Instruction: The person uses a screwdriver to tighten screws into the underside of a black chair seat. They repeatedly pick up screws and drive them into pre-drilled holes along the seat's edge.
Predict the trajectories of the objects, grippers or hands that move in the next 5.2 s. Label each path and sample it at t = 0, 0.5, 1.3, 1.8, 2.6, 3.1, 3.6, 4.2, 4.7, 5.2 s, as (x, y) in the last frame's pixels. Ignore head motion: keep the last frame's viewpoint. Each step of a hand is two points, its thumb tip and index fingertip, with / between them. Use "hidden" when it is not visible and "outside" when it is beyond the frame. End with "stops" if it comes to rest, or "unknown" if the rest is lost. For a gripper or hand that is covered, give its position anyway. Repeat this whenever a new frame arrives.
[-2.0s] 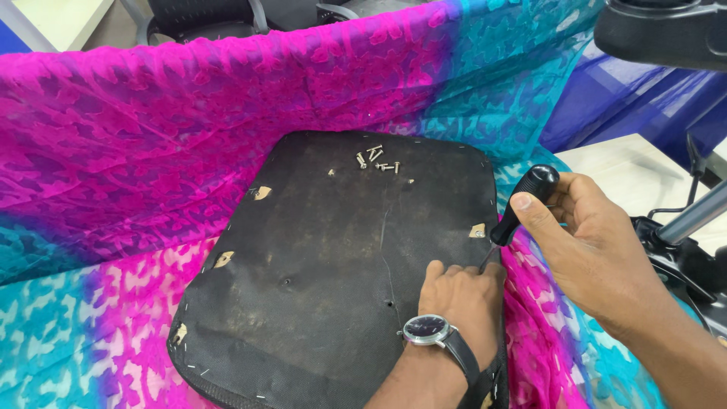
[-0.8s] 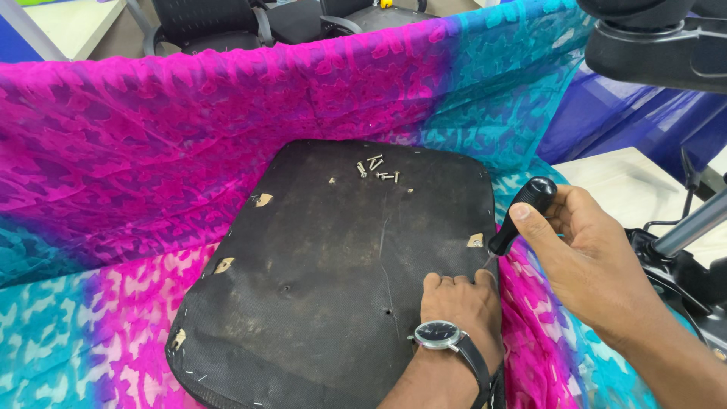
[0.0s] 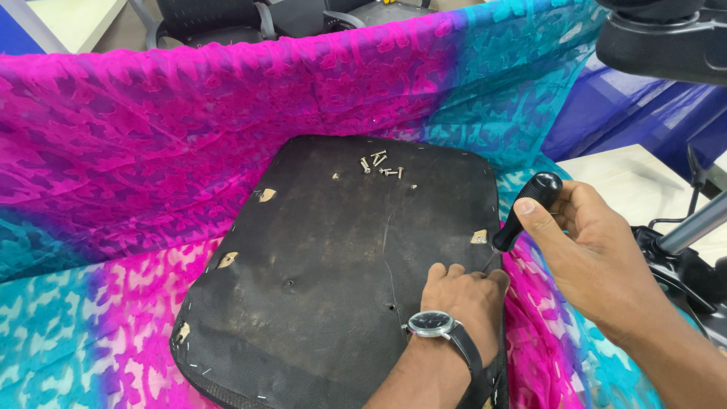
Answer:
left hand: (488, 316)/(492, 293) (491, 315)/(497, 290) (493, 319)/(502, 291) (485, 321)/(483, 286) (483, 320)/(484, 287) (488, 323)/(495, 301) (487, 310)/(492, 287) (486, 322)/(487, 278) (501, 324)/(481, 305) (493, 320)/(473, 314)

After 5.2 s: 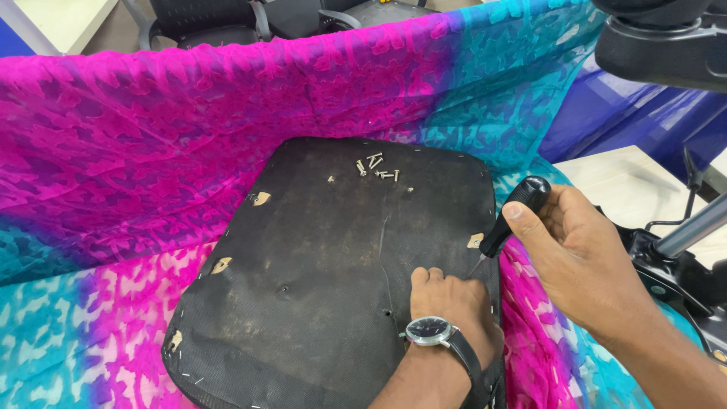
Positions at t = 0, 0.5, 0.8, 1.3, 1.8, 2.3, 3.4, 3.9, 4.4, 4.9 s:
black-handled screwdriver: (500, 232) (513, 248) (506, 251) (497, 255) (497, 254) (496, 259) (504, 274) (518, 279) (531, 284) (507, 279)
left hand: (490, 327)/(470, 320) (486, 334)/(472, 322) (489, 329)/(477, 305) (489, 329)/(473, 293) (486, 333)/(473, 315) (483, 339)/(472, 320) (475, 334)/(474, 320) (477, 332)/(464, 322) (484, 344)/(470, 319) (482, 322)/(474, 303)
right hand: (514, 210)/(517, 204) (508, 219)/(519, 197) (501, 224)/(519, 204) (493, 229)/(513, 211) (481, 240)/(493, 187) (483, 243)/(491, 205) (506, 268)/(508, 252) (507, 254)/(526, 247) (535, 238)/(573, 266) (512, 260)/(529, 254)

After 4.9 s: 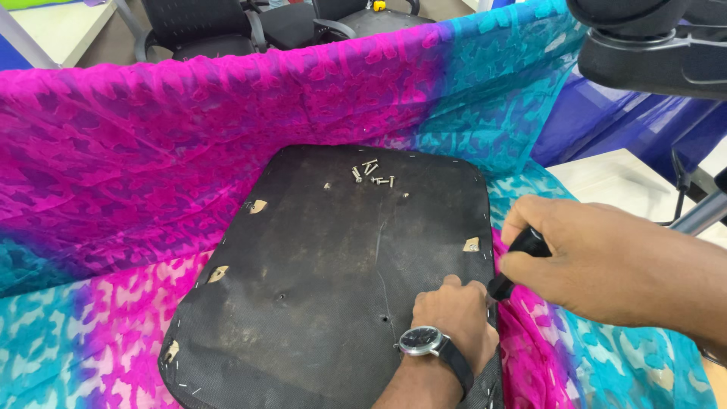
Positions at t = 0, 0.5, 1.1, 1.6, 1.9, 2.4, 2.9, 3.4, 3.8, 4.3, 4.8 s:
left hand: (482, 325)/(475, 306) (485, 333)/(472, 323) (489, 337)/(469, 312) (484, 338)/(475, 318) (482, 336)/(471, 326) (486, 349)/(472, 321) (483, 332)/(475, 311) (484, 315)/(485, 302) (481, 327)/(467, 312) (482, 337)/(465, 321) (481, 335)/(468, 324)
right hand: (510, 263)/(527, 257) (516, 256)/(550, 247) (509, 251)/(549, 246) (519, 254)/(568, 240) (514, 234)/(552, 243) (506, 214)/(554, 251) (508, 215)/(550, 246) (505, 214)/(548, 248) (501, 234)/(537, 234) (496, 230)/(537, 210) (499, 229)/(523, 210)

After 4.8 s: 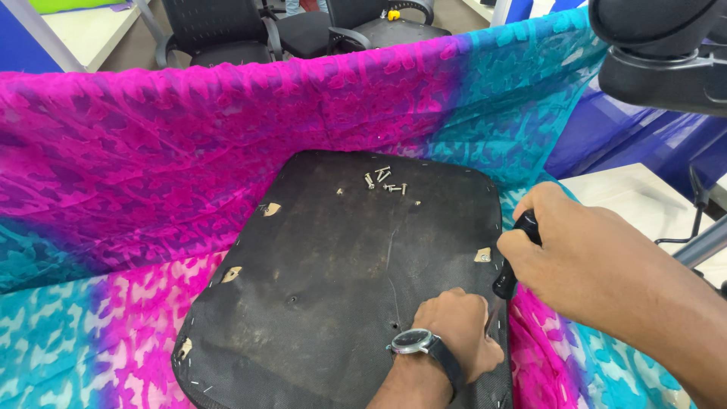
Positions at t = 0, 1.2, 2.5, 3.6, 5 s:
black-handled screwdriver: (509, 276) (505, 271) (511, 249) (505, 261) (509, 275)
left hand: (486, 343)/(473, 331) (489, 340)/(481, 331) (493, 338)/(481, 313) (485, 335)/(475, 320) (481, 340)/(471, 333)
right hand: (508, 236)/(532, 218) (505, 227)/(507, 207) (510, 229)/(542, 194) (504, 240)/(536, 207) (514, 264)/(519, 211)

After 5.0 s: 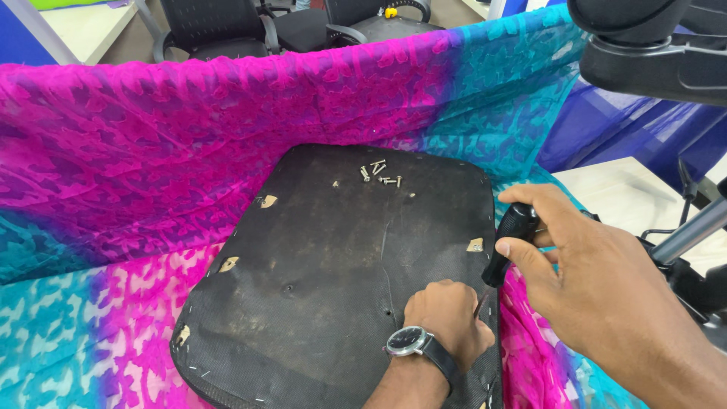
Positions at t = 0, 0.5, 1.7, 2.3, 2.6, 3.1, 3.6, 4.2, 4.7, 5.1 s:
black-handled screwdriver: (501, 259) (479, 259) (489, 265) (501, 269) (496, 256) (491, 260) (491, 264) (495, 263) (507, 253) (508, 246)
left hand: (476, 326)/(466, 320) (476, 320)/(470, 310) (479, 322)/(470, 314) (482, 348)/(469, 334) (476, 327)/(465, 313) (479, 329)/(467, 323) (482, 338)/(471, 328) (477, 330)/(475, 330) (484, 325)/(464, 310) (479, 337)/(467, 327)
right hand: (506, 247)/(510, 197) (487, 255)/(473, 199) (462, 244)/(477, 232) (484, 240)/(491, 231) (497, 226)/(499, 194) (486, 241)/(492, 188) (475, 242)/(480, 213) (473, 229)/(488, 210) (486, 220)/(507, 194) (519, 213)/(532, 187)

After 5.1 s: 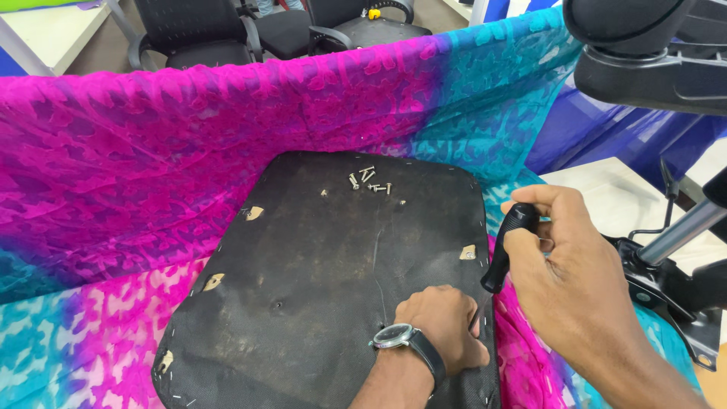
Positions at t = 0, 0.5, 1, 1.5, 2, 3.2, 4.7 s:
black-handled screwdriver: (501, 261) (497, 259) (478, 263) (501, 236) (502, 245) (494, 249) (500, 251)
left hand: (474, 352)/(462, 342) (475, 334)/(467, 322) (482, 361)/(463, 338) (466, 339)/(455, 338) (472, 343)/(463, 328) (475, 339)/(471, 331) (473, 341)/(458, 328)
right hand: (511, 228)/(523, 200) (502, 235)/(527, 186) (460, 253)/(476, 214) (492, 212)/(528, 165) (490, 230)/(524, 187) (478, 241)/(494, 200) (486, 241)/(505, 199)

